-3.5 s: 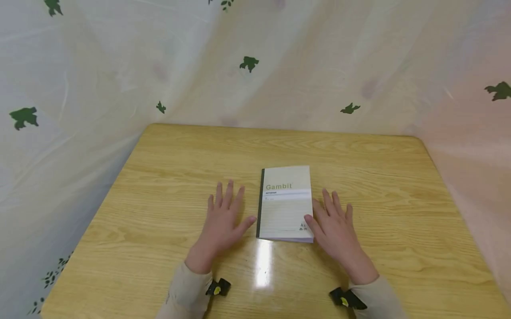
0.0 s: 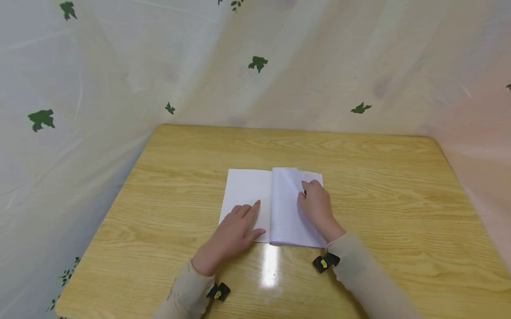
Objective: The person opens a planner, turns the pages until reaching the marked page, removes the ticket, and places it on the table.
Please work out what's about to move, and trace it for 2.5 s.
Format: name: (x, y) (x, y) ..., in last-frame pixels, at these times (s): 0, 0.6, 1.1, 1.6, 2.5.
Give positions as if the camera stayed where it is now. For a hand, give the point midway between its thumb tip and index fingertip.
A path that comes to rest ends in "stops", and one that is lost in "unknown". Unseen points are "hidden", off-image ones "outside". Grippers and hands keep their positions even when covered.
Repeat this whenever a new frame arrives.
right hand: (302, 192) (269, 195) (263, 213) (265, 218) (300, 186)

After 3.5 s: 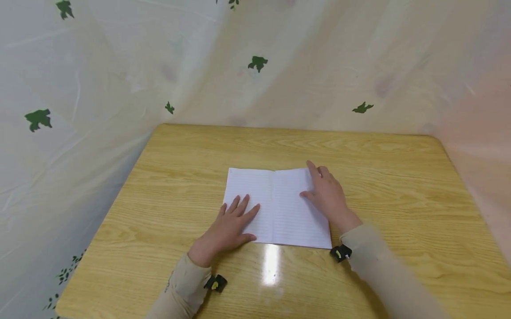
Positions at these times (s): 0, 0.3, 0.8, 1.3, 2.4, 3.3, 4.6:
right hand: (306, 177) (308, 179) (283, 206) (271, 217) (275, 217) (308, 184) (309, 183)

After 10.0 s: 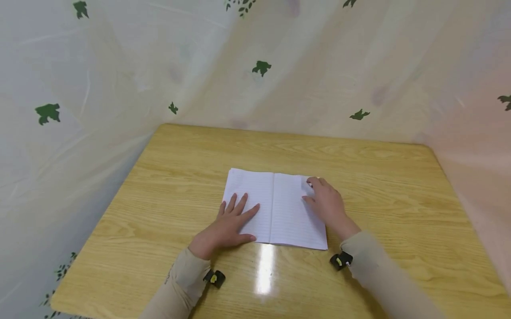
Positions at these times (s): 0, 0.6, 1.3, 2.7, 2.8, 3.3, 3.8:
right hand: (307, 189) (282, 206) (266, 216) (280, 211) (283, 209) (295, 195) (304, 183)

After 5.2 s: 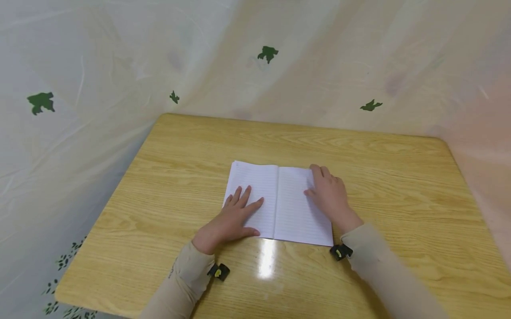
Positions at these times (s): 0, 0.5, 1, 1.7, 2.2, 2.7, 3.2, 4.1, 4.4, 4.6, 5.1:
pale yellow paper ticket: hidden (297, 190) (297, 190) (297, 190) (297, 190) (297, 190) (297, 190) (290, 203) (289, 203) (293, 202) (306, 205)
right hand: (309, 178) (305, 184) (284, 201) (272, 211) (269, 219) (268, 221) (280, 199) (301, 188) (302, 186) (305, 180) (313, 180)

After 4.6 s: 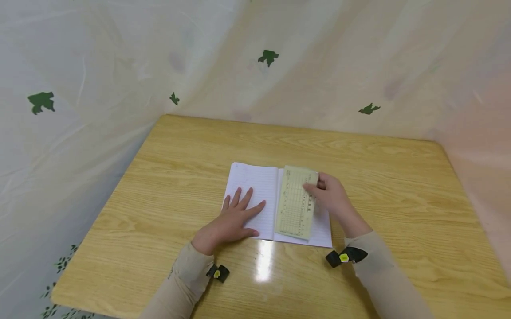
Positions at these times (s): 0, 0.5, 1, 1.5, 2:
pale yellow paper ticket: (296, 202) (309, 204) (329, 207) (356, 219) (359, 225)
right hand: (305, 182) (313, 182) (334, 183) (358, 198) (361, 209)

